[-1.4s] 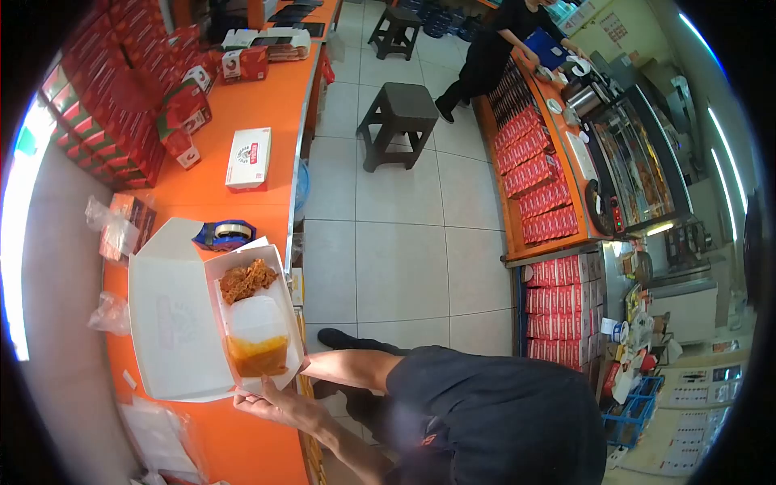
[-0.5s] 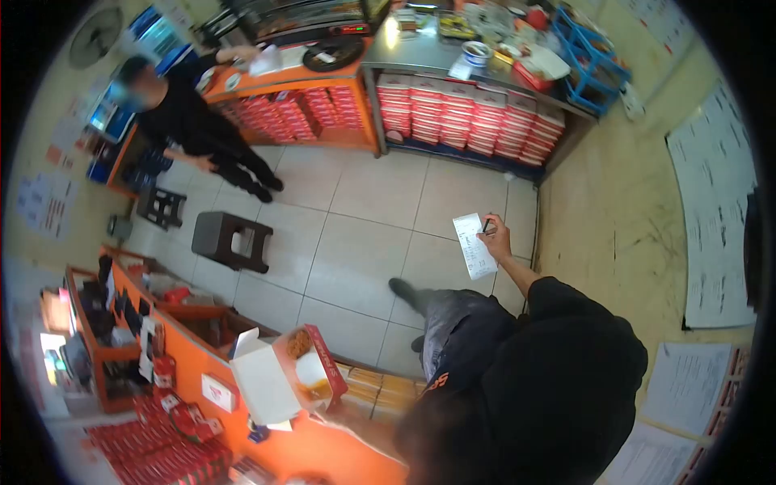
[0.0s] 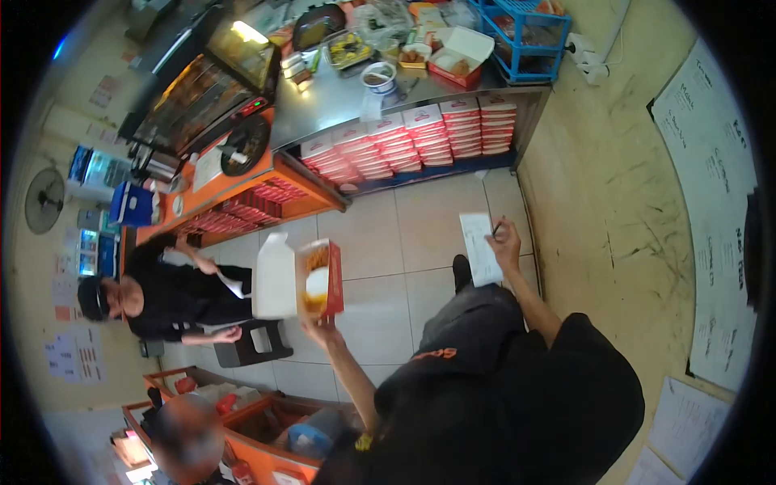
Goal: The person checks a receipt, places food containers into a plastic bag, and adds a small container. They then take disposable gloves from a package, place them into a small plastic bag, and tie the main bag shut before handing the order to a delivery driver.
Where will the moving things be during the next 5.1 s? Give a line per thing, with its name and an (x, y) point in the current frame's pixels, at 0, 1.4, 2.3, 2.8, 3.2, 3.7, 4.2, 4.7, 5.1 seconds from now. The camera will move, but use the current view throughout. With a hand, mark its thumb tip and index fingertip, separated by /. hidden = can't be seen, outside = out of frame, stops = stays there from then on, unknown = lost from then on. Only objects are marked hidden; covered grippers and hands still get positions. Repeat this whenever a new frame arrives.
red and white meal box with chicken, rice and yellow sauce: (314, 279) (324, 69) hidden hidden hidden hidden hidden hidden hidden
long white paper receipt: (480, 249) (439, 4) (409, 83) (379, 89) (376, 97) (381, 94) (393, 91) (395, 89) (391, 95)
black pen: (497, 229) outside (428, 86) (396, 87) (394, 95) (397, 93) (409, 93) (413, 88) (407, 92)
small brown sauce packet: hidden hidden hidden hidden hidden hidden (451, 60) (447, 81) (447, 81)
left hand: (310, 310)/(302, 303) (381, 65)/(383, 68) (428, 84)/(425, 83) (396, 85)/(392, 85) (393, 92)/(389, 95) (398, 91)/(394, 93) (409, 91)/(406, 90) (412, 87)/(409, 87) (408, 90)/(404, 92)
right hand: (487, 238)/(498, 220) outside (445, 81)/(444, 84) (532, 80)/(536, 88) (533, 70)/(537, 74) (522, 65)/(525, 68) (449, 53)/(453, 55) (475, 70)/(478, 72) (478, 72)/(481, 74)

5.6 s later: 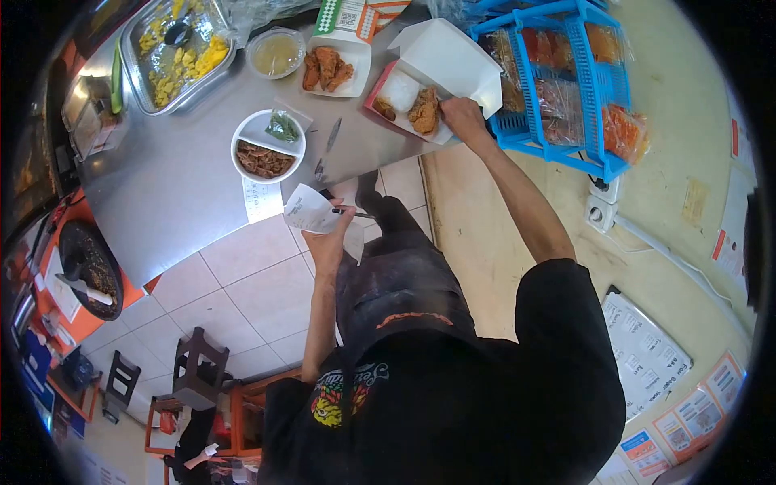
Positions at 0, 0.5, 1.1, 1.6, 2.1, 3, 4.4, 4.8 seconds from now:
long white paper receipt: (316, 212) (299, 207) (294, 211) (282, 208) (273, 201) (270, 234) (436, 403) (483, 399)
black pen: (353, 213) (337, 207) (332, 208) (320, 206) (323, 198) (317, 224) (429, 395) (473, 401)
red and white meal box with chicken and rice: (412, 103) (420, 108) (420, 108) (420, 108) (420, 108) (420, 108) (395, 390) (425, 417)
small brown sauce packet: (384, 108) (384, 108) (384, 108) (384, 108) (384, 108) (384, 108) (403, 376) (427, 399)
left hand: (351, 211)/(338, 202) (338, 204)/(325, 194) (333, 205)/(318, 195) (322, 203)/(308, 194) (323, 197)/(306, 185) (317, 223)/(298, 212) (431, 397)/(427, 399) (473, 402)/(475, 401)
right hand: (446, 111)/(450, 114) (468, 187)/(474, 191) (440, 126)/(454, 124) (464, 124)/(459, 128) (461, 153)/(464, 160) (453, 197)/(453, 200) (389, 397)/(376, 388) (410, 428)/(409, 424)

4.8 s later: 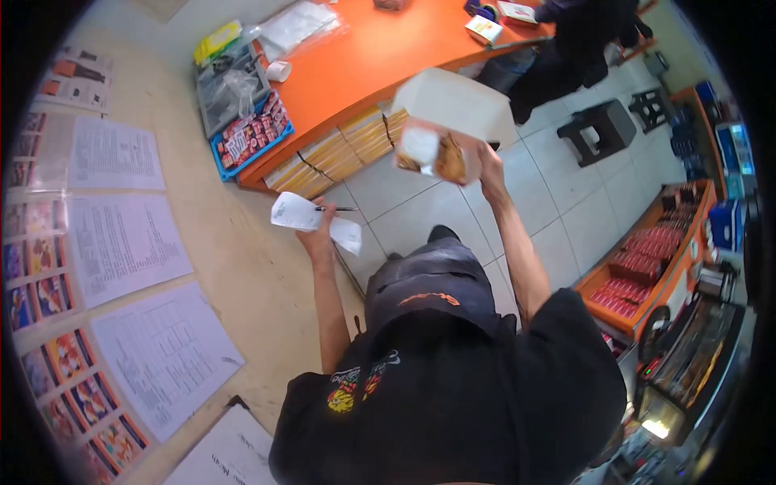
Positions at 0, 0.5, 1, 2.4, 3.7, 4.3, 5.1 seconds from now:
long white paper receipt: (312, 218) (342, 87) (338, 79) (307, 78) stops
black pen: (336, 209) (366, 79) (357, 65) (311, 75) (316, 74) (324, 69) (328, 69)
red and white meal box with chicken and rice: (436, 152) (358, 56) stops
small brown sauce packet: (409, 164) (346, 72) (339, 62) stops
left hand: (336, 207)/(323, 201) (363, 90)/(354, 93) (346, 82)/(349, 87) (325, 99)/(307, 84) stops
right hand: (483, 145)/(473, 141) (379, 39)/(382, 42) (364, 79)/(366, 79) (318, 82)/(326, 82) (321, 82)/(329, 83) (332, 76)/(341, 78) (337, 74)/(346, 77)

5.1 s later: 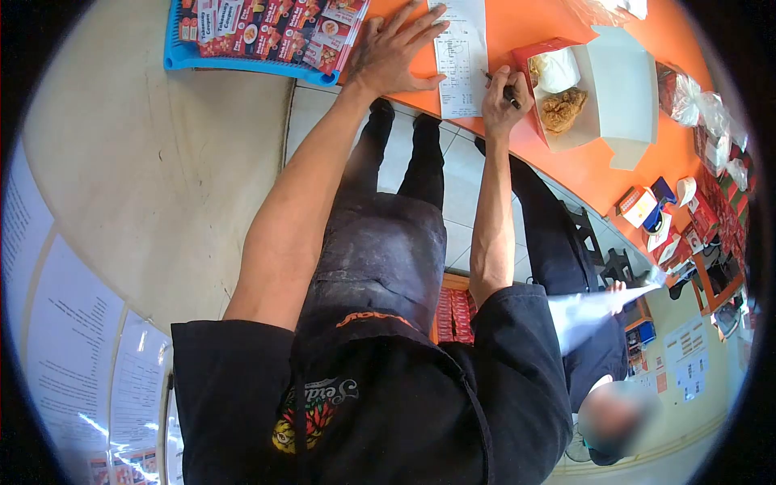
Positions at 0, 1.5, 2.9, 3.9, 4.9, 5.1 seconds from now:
black pen: (504, 91) (502, 89) (470, 40) stops
red and white meal box with chicken and rice: (558, 93) (558, 93) (558, 90) (519, 95) (553, 135) (553, 135)
left hand: (437, 76)/(447, 22) (441, 76)/(452, 25) (439, 75)/(447, 24) (465, 155)/(450, 122) (464, 255)/(475, 242) (431, 253)/(434, 238)
right hand: (503, 66)/(502, 90) (500, 64)/(498, 88) (646, 116)/(660, 120) (549, 106)/(581, 92) (561, 254)/(559, 251) (441, 274)/(437, 271)

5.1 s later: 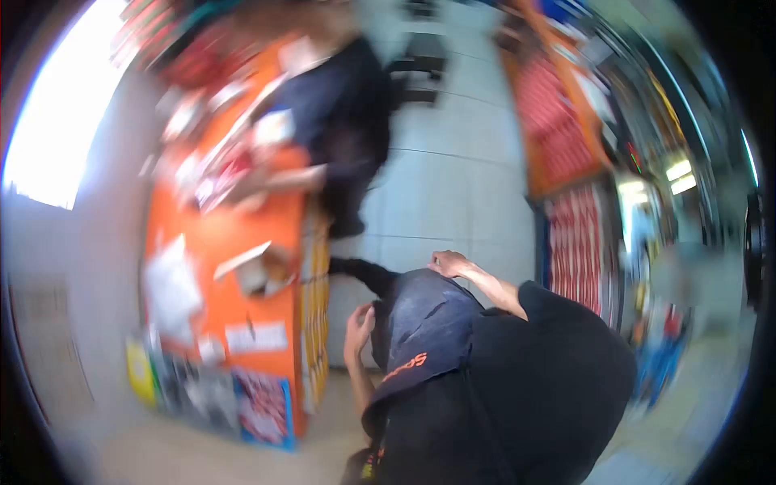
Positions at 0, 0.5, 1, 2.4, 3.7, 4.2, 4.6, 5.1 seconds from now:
red and white meal box with chicken and rice: (263, 270) (263, 270) (263, 270) (263, 270) (267, 297) (270, 297) (266, 320) (258, 318)
small packet of green vegetables: hidden hidden (665, 270) (440, 382) hidden hidden hidden hidden
left hand: (373, 310)/(372, 305) (462, 278)/(453, 273) (586, 281)/(579, 279) (459, 397)/(449, 395) (268, 326)/(263, 327) (263, 301)/(269, 308) (254, 325)/(263, 326) (254, 380)/(254, 374)
right hand: (428, 266)/(435, 264) (611, 307)/(608, 309) (664, 273)/(664, 273) (456, 364)/(451, 374) (271, 288)/(263, 274) (237, 268)/(221, 270) (244, 271)/(239, 293) (196, 278)/(190, 268)

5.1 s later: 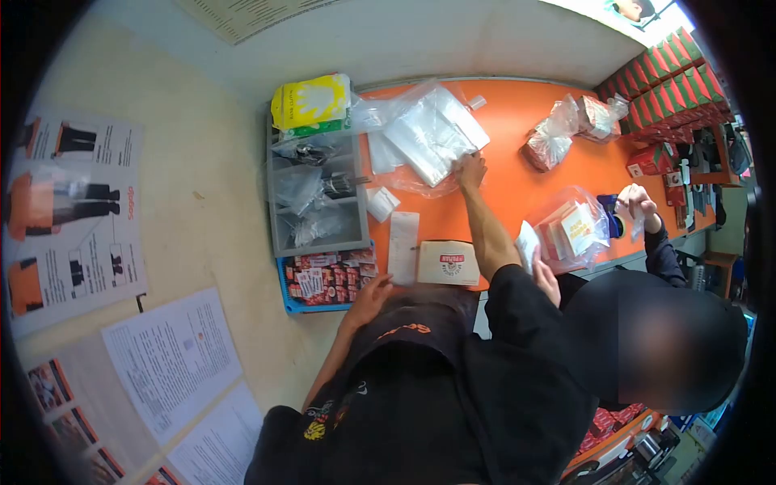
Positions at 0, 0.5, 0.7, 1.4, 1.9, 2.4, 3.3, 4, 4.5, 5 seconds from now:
clear plastic carrier bag: (434, 136) (434, 136) (435, 136) (434, 137) (505, 287) (483, 298) (428, 301) (427, 319) (347, 283) (342, 233)
left hand: (391, 287)/(391, 277) (394, 257)/(395, 247) (386, 265)/(389, 256) (377, 260)/(379, 251) (471, 268)/(479, 254) (424, 325)/(429, 315) (377, 339)/(385, 344) (405, 356)/(393, 322) (310, 290)/(301, 284) (279, 257)/(274, 254)
right hand: (460, 165)/(467, 154) (460, 163)/(471, 150) (464, 168)/(473, 159) (453, 156)/(457, 166) (579, 274)/(551, 257) (581, 273)/(566, 272) (457, 313)/(469, 304) (399, 374)/(411, 356) (403, 298)/(421, 300) (387, 245)/(383, 223)

